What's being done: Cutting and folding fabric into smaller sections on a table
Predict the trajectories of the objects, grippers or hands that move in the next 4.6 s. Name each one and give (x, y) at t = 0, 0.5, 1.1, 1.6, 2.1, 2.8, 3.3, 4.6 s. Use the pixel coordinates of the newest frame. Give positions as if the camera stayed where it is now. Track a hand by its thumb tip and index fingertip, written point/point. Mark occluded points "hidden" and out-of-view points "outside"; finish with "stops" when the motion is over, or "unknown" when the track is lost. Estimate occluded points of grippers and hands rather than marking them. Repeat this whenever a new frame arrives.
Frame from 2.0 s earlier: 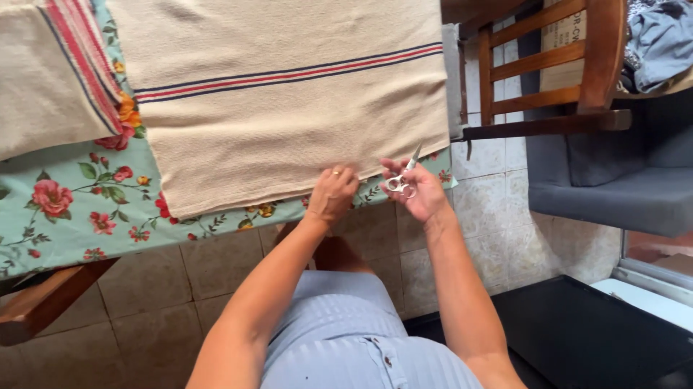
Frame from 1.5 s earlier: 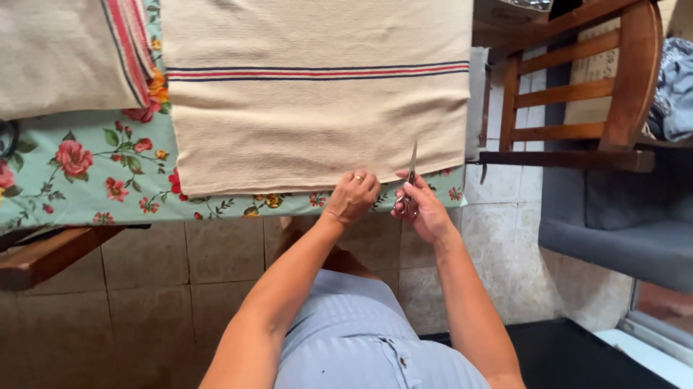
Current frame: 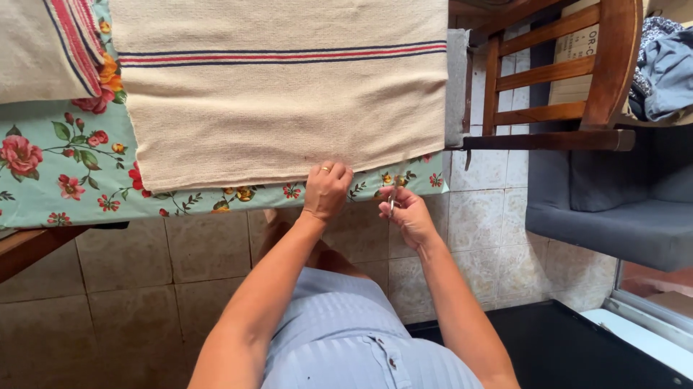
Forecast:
silver scissors: (394, 192) (385, 190) (359, 199) (356, 187) (356, 185) (357, 180) (357, 175) (368, 137)
large cream striped fabric: (284, 81) (289, 77) (300, 70) (300, 67) (297, 67) (289, 64) (284, 60) outside
left hand: (348, 169)/(349, 172) (347, 158)/(343, 159) (349, 170)/(347, 173) (354, 178)/(351, 174) (348, 169)/(350, 172) (348, 171)/(350, 172) (351, 175)/(349, 172) (303, 56)/(310, 59)
right hand: (381, 206)/(383, 189) (374, 208)/(373, 195) (356, 212)/(353, 218) (351, 197)/(350, 205) (349, 199)/(350, 205) (349, 194)/(351, 198) (347, 190)/(351, 195) (358, 144)/(361, 147)

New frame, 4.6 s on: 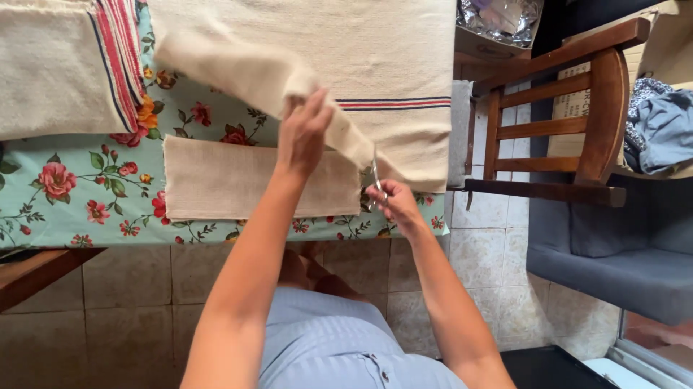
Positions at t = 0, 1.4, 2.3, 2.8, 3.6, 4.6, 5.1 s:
large cream striped fabric: (330, 81) (337, 62) stops
small cream striped cloth piece: (244, 180) (263, 181) (199, 79) (239, 134) (266, 109) (235, 44) (256, 145)
left hand: (322, 109)/(329, 112) (201, 131)/(195, 140) (91, 200)/(114, 196) (138, 219)/(154, 217) (169, 70)/(173, 70) (82, 51)/(87, 46) (163, 191)/(169, 191)
right hand: (367, 188)/(370, 190) (335, 138)/(326, 125) (363, 192)/(348, 187) (359, 238)/(335, 231) (356, 94)/(365, 82) (390, 81)/(395, 77) (340, 204)/(338, 199)

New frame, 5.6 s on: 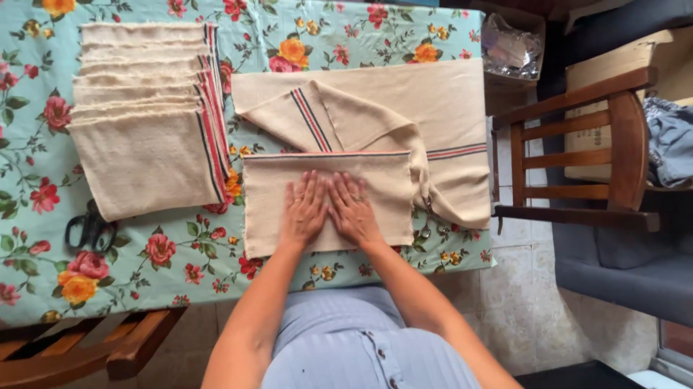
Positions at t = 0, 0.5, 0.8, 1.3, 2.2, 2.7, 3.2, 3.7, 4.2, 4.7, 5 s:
small cream striped cloth piece: (328, 202) (334, 204) (333, 204) (334, 201) (308, 200) (297, 202) (291, 202) (281, 221) (310, 220) (343, 209) (341, 207)
left hand: (328, 204)/(324, 178) (263, 168)/(237, 159) (267, 156)/(253, 149) (262, 153)/(255, 162) (370, 213)/(352, 178) (280, 221)/(265, 190) (301, 224)/(285, 187) (196, 217)/(257, 190) (296, 243)/(286, 218) (298, 204)/(295, 179) (310, 225)/(282, 211)
right hand: (327, 207)/(326, 181) (402, 167)/(416, 167) (404, 157)/(420, 159) (404, 159)/(412, 162) (357, 194)/(370, 162) (240, 202)/(260, 170) (310, 181)/(331, 166) (313, 254)/(304, 263) (350, 266)/(328, 240) (373, 207)/(372, 189) (375, 221)/(383, 212)

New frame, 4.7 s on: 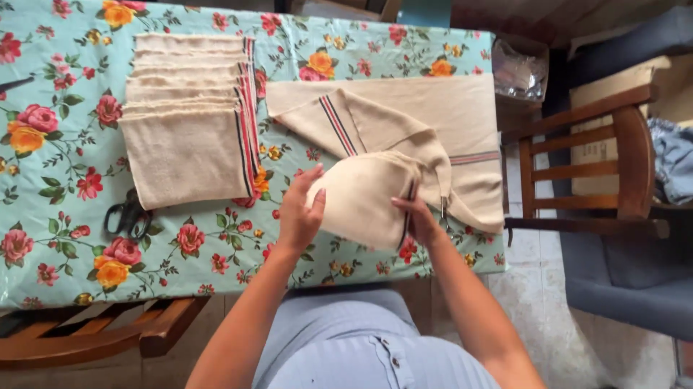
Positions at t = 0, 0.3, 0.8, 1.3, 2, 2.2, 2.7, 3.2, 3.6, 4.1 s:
small cream striped cloth piece: (363, 200) (355, 207) (360, 233) (358, 234) (359, 233) (358, 231) (358, 227) (360, 224) (353, 233) (200, 163)
left hand: (323, 191)/(322, 166) (327, 221)/(300, 207) (354, 217)/(346, 197) (379, 221)/(385, 191) (326, 201)/(331, 198) (327, 197)/(328, 195) (369, 235)/(371, 217) (338, 235)/(314, 230) (311, 235)/(295, 219) (139, 181)/(129, 155)
right hand: (390, 201)/(388, 184) (389, 219)/(396, 212) (394, 211)/(409, 197) (393, 208)/(399, 202) (403, 201)/(402, 187) (401, 199)/(401, 188) (369, 229)/(367, 204) (389, 228)/(408, 210) (385, 229)/(383, 217) (216, 167)/(226, 148)

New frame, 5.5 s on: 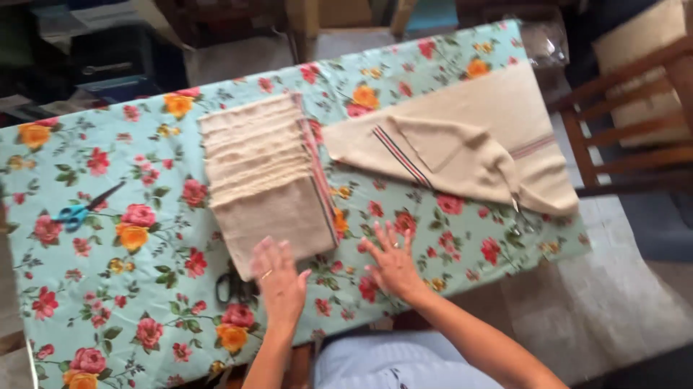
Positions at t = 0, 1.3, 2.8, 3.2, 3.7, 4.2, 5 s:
silver scissors: (520, 218) (527, 218) (561, 257) (559, 259) (548, 264) (537, 254) (534, 252)
large cream striped fabric: (466, 143) (478, 146) (458, 184) (458, 183) (449, 184) stops
left hand: (309, 273)/(285, 241) (478, 141)/(478, 147) (508, 240)/(505, 246) (505, 237)/(504, 249) (522, 244)/(509, 251) (518, 246)/(503, 251) (517, 247)/(507, 252)
right hand: (367, 268)/(361, 240) (536, 237)/(548, 227) (586, 274)/(580, 267) (576, 283)/(569, 277) (562, 269)/(553, 285) (540, 261)/(540, 270) (539, 257)/(537, 270)

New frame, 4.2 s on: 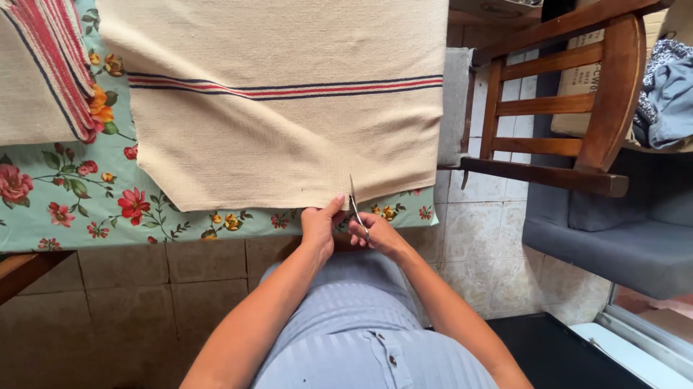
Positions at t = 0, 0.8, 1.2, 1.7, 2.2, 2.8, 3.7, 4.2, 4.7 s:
silver scissors: (356, 212) (352, 208) (350, 206) (350, 207) (349, 206) (350, 202) (347, 199) (347, 195) (347, 189)
right hand: (347, 220)/(349, 230) (344, 215)/(346, 229) (341, 213)/(345, 227) (341, 213)/(344, 229) (338, 215)/(345, 230) (339, 209)/(344, 225) (336, 206)/(342, 223) (337, 200)/(342, 218) (335, 194)/(340, 212)

